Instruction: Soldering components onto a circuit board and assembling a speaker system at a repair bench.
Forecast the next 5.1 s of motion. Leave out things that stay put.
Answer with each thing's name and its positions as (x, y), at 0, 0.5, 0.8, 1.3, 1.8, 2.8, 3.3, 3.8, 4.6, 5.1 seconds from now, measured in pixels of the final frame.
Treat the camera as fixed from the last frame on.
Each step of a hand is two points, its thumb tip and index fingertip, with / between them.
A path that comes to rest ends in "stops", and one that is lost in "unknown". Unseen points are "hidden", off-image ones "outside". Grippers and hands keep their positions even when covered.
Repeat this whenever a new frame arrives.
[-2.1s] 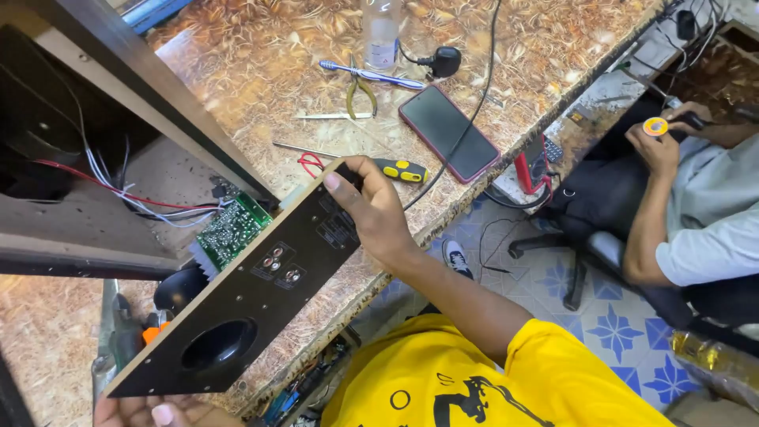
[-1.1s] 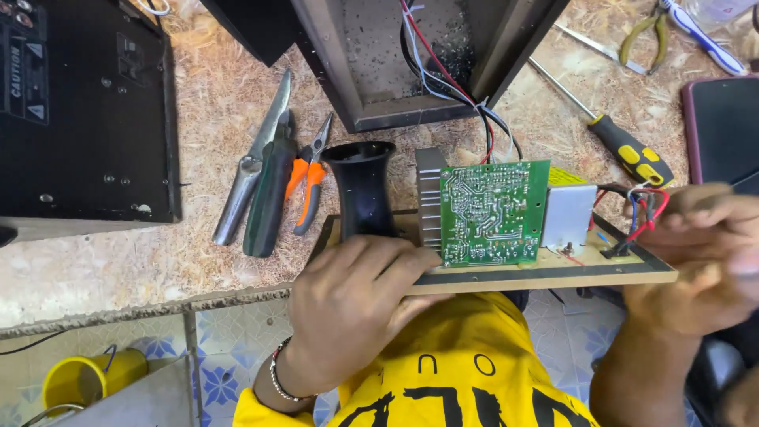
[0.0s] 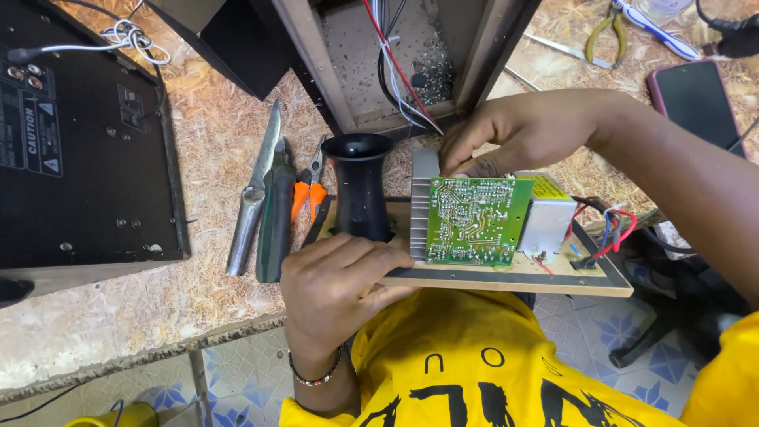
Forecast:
speaker back panel with green circuit board: (468, 237) (468, 244) (467, 248) (470, 249) (469, 249) (451, 233) (526, 224) (524, 245) (559, 260) (557, 268)
left hand: (430, 278)/(408, 261) (431, 290)/(410, 267) (428, 290)/(407, 269) (428, 289)/(409, 269) (428, 290)/(409, 269) (397, 271)/(406, 255) unknown
right hand: (460, 181)/(459, 196) (452, 185)/(481, 198) (454, 190)/(450, 212) (456, 191)/(457, 212) (455, 190)/(485, 205) (565, 120)/(533, 138) (555, 305)/(581, 275) (629, 300)/(662, 256) (603, 304)/(641, 258) (597, 309)/(634, 263)

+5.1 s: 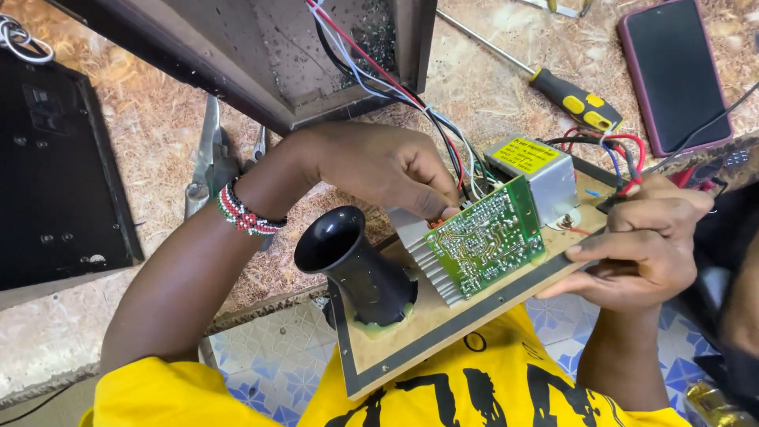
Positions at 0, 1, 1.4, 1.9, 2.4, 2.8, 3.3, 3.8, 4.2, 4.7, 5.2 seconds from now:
speaker back panel with green circuit board: (486, 263) (469, 238) (466, 240) (465, 240) (464, 237) (460, 233) (465, 232) (470, 241) (469, 251) stops
thin metal tweezers: (551, 6) (551, 6) (551, 6) (551, 6) (551, 6) (551, 6) (551, 6) (551, 6) (551, 6) outside (632, 261)
left hand: (454, 215)/(402, 216) (424, 204)/(413, 208) (426, 208)/(421, 215) (428, 208)/(422, 213) (429, 209)/(424, 213) (430, 208)/(423, 213) (434, 209)/(431, 214) (439, 202)/(423, 207) (448, 206)/(447, 219) (443, 202)/(424, 212) (437, 212)/(425, 215)
right hand: (538, 298)/(576, 247) (542, 269)/(576, 209) (544, 264)/(577, 213) (543, 269)/(576, 213) (545, 336)/(536, 248) (458, 313)/(456, 245) (464, 269)/(461, 247) outside/(749, 182) (610, 24)/(609, 14) outside (661, 275)/(650, 255)

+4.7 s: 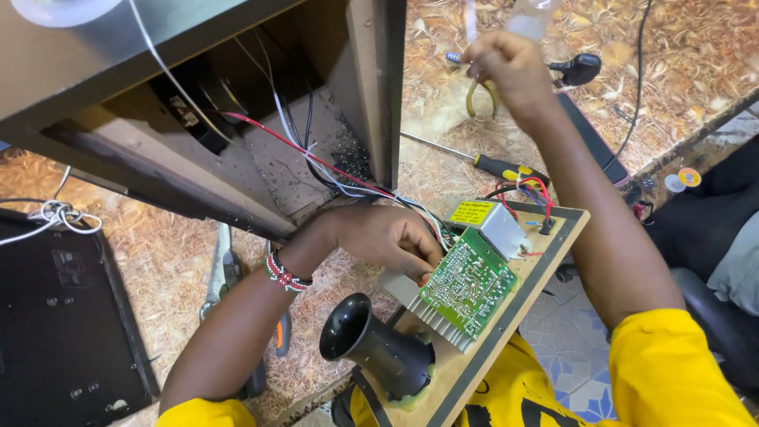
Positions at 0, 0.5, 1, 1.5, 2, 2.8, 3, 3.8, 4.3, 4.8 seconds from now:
thin metal tweezers: (471, 30) (572, 286) (543, 286) (531, 281) (533, 290) (534, 295) (534, 297) (530, 295) (543, 301) (542, 301)
right hand: (475, 55)/(469, 70) (600, 299)/(587, 288) (524, 305)/(504, 290) (511, 280)/(494, 287) (498, 294)/(490, 285) (510, 294)/(489, 298) (505, 298)/(484, 299) (507, 296)/(484, 300) (531, 308)/(500, 305) (527, 308)/(498, 302)

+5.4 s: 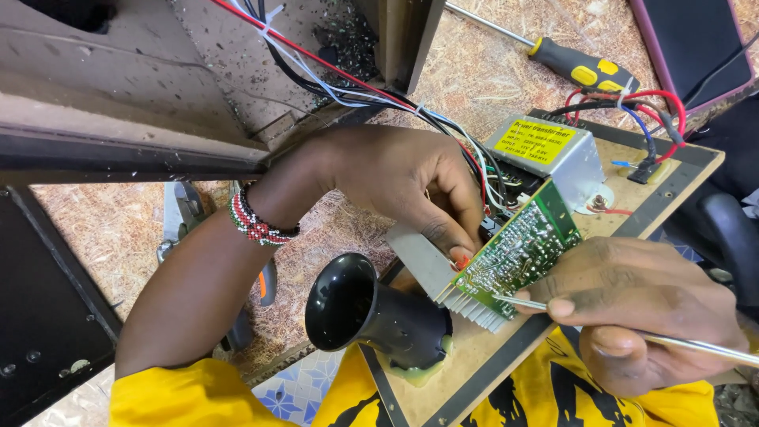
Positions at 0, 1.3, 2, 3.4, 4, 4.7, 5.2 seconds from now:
thin metal tweezers: (629, 332) (544, 350) (518, 332) (564, 366) (595, 381) (578, 365) (565, 369)
right hand: (614, 338)/(558, 305) (532, 370)/(532, 335) (511, 367)/(517, 339) (533, 364)/(531, 335) (576, 383)/(559, 353) (552, 356)/(542, 332) (542, 358)/(531, 334)

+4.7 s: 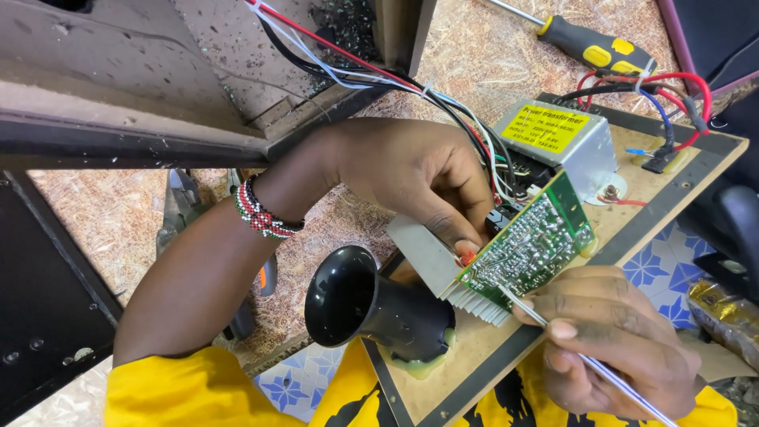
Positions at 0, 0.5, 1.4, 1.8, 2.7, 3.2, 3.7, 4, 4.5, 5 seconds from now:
thin metal tweezers: (587, 358) (574, 363) (595, 368) (595, 365) (577, 367) (571, 361) stops
left hand: (471, 260)/(461, 258) (470, 258)/(461, 257) (484, 251)/(453, 256) (482, 249)/(457, 257) (483, 249)/(447, 256) (481, 246)/(444, 253) (483, 248)/(450, 257) (484, 248)/(456, 261) stops
right hand: (560, 349)/(550, 324) (550, 351)/(538, 327) outside/(543, 326) (621, 414)/(550, 334) (521, 339)/(534, 324) (522, 339)/(532, 321) (521, 341)/(533, 323) (523, 339)/(535, 321) (521, 338)/(531, 326) (521, 341)/(527, 320)

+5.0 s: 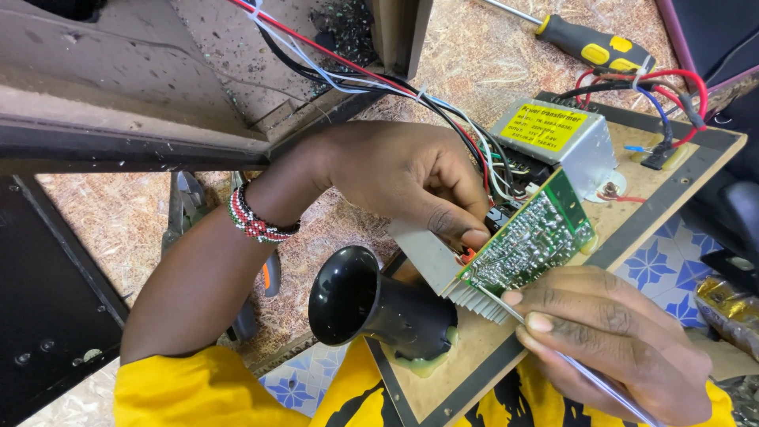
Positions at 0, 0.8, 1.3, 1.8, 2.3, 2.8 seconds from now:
thin metal tweezers: (567, 358) (567, 360) (571, 362) (574, 358) (575, 360) (594, 379)
left hand: (483, 244)/(462, 260) (483, 247)/(465, 263) (484, 247)/(465, 263) (483, 245)/(449, 255) (482, 247)/(452, 258) (484, 243)/(441, 250)
right hand: (522, 336)/(527, 315) (520, 336)/(533, 321) (528, 343)/(539, 326) (529, 335)/(535, 317) (529, 333)/(541, 321) (539, 360)/(545, 342)

